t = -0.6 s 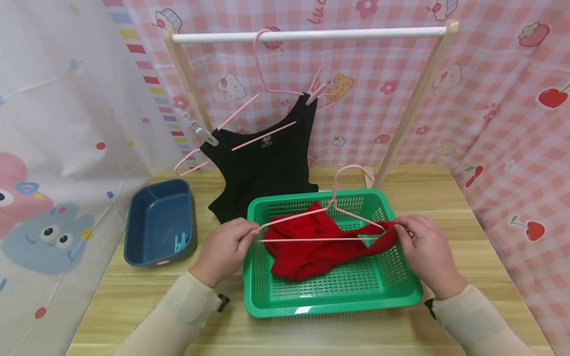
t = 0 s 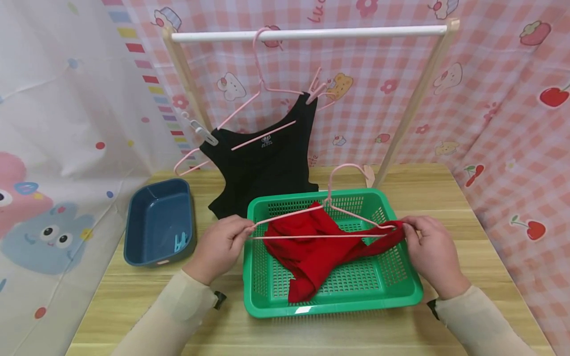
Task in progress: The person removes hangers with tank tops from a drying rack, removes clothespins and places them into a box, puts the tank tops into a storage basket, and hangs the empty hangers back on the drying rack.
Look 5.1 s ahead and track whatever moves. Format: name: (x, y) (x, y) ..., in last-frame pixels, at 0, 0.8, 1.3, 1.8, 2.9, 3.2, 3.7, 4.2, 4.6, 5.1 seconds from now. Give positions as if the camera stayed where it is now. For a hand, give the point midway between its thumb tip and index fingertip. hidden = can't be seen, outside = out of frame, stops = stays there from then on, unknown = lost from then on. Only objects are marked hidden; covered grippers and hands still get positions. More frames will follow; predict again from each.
pink plastic hanger: (324, 216) (319, 211) (317, 209) (315, 204) (305, 181) (307, 175) (309, 163) (316, 156) (319, 141) (332, 122)
left hand: (256, 228) (248, 223) (245, 222) (243, 220) (242, 215) (244, 210) (248, 201) (255, 192) (259, 181) (269, 167)
right hand: (396, 221) (399, 222) (398, 222) (396, 225) (379, 232) (374, 234) stops

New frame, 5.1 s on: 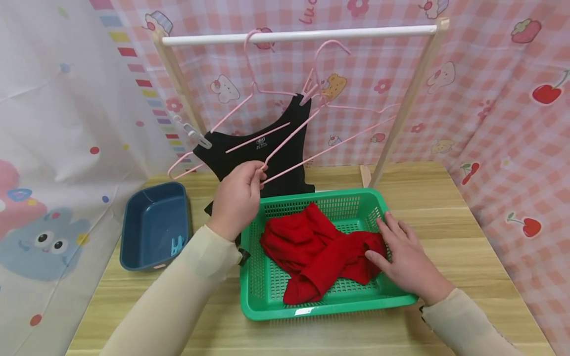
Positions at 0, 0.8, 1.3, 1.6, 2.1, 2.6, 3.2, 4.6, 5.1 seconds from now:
pink plastic hanger: (326, 123) (349, 105) (355, 110) (356, 110) (360, 111) (358, 109) (355, 108) (343, 102) (343, 102)
left hand: (264, 169) (279, 153) (289, 155) (292, 156) (298, 160) (298, 162) (297, 167) (269, 234) (269, 244)

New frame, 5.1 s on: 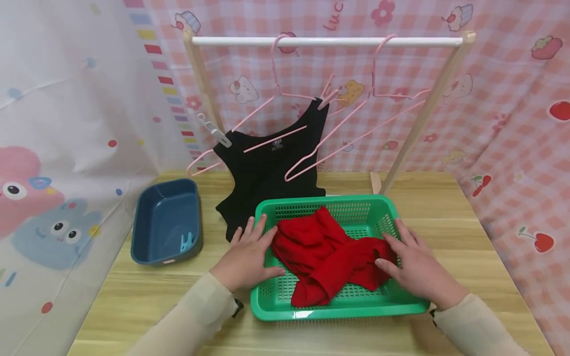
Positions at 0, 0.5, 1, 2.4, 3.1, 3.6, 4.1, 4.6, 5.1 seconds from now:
black tank top: (272, 170) (272, 170) (272, 170) (272, 170) (272, 170) (262, 177) (258, 177) (262, 177) (263, 176)
white clothespin: (217, 133) (217, 133) (217, 133) (217, 133) (217, 133) (214, 134) (206, 129) (213, 136) (212, 136)
right hand: (373, 244) (367, 210) (331, 148) (307, 107) (311, 113) (311, 116) (309, 116) (308, 111) (322, 113)

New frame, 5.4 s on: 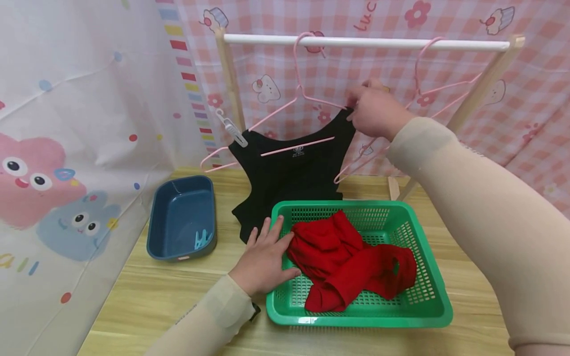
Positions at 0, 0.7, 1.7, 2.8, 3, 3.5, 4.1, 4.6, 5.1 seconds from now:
pink plastic hanger: (299, 115) (299, 115) (299, 115) (285, 110) (280, 108) (271, 99) (255, 99) (235, 118) (222, 130)
black tank top: (290, 178) (290, 179) (291, 178) (289, 174) (287, 173) (279, 169) (269, 173) (255, 187) (246, 195)
white clothespin: (234, 133) (233, 133) (233, 130) (221, 129) (215, 128) (204, 113) (178, 116) (152, 136) (141, 141)
pink clothespin: hidden (353, 117) (356, 116) (352, 100) (347, 98) (343, 95) (331, 97) (314, 111) (304, 130)
right hand: (347, 116) (350, 121) (357, 102) (355, 111) (352, 110) (345, 109) (334, 110) (317, 127) (309, 147)

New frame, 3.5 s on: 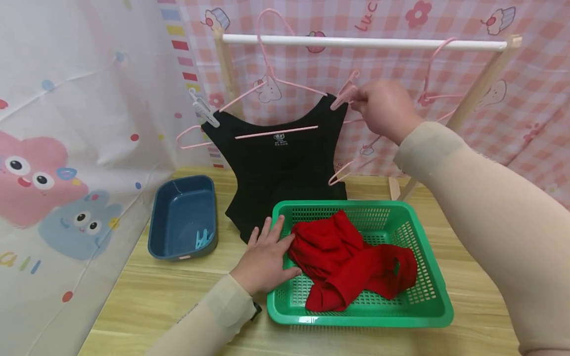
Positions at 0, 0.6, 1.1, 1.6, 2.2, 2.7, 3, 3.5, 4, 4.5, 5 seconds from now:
pink plastic hanger: (273, 99) (256, 99) (236, 118) (224, 130) (228, 148) (245, 167) (264, 178) (297, 192) (318, 201) (340, 209) (351, 211)
black tank top: (281, 169) (270, 173) (256, 187) (247, 195) (245, 203) (252, 205) (267, 206) (289, 207) (297, 209) (304, 213) (307, 215)
white clothespin: (206, 113) (180, 116) (154, 135) (143, 140) (170, 151) (186, 165) (204, 174) (238, 190) (255, 199) (276, 206) (289, 209)
pink clothespin: (344, 95) (332, 97) (315, 111) (305, 130) (300, 152) (317, 173) (336, 183) (371, 200) (396, 211) (418, 220) (427, 225)
right hand: (346, 109) (335, 110) (319, 126) (311, 146) (305, 170) (322, 191) (340, 201) (373, 214) (394, 225) (415, 232) (423, 237)

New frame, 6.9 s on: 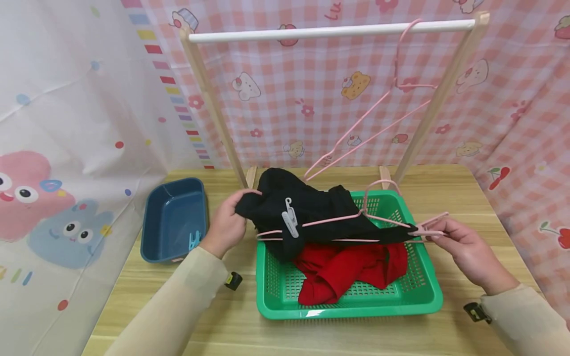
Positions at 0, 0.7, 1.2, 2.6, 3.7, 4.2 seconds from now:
black tank top: (305, 212) (314, 217) (314, 216) (315, 214) (320, 220) (321, 220)
white clothespin: (290, 221) (291, 231) (290, 229) (289, 228) (292, 236) (292, 235)
left hand: (259, 195) (278, 206) (271, 201) (279, 201) (289, 198) (286, 199)

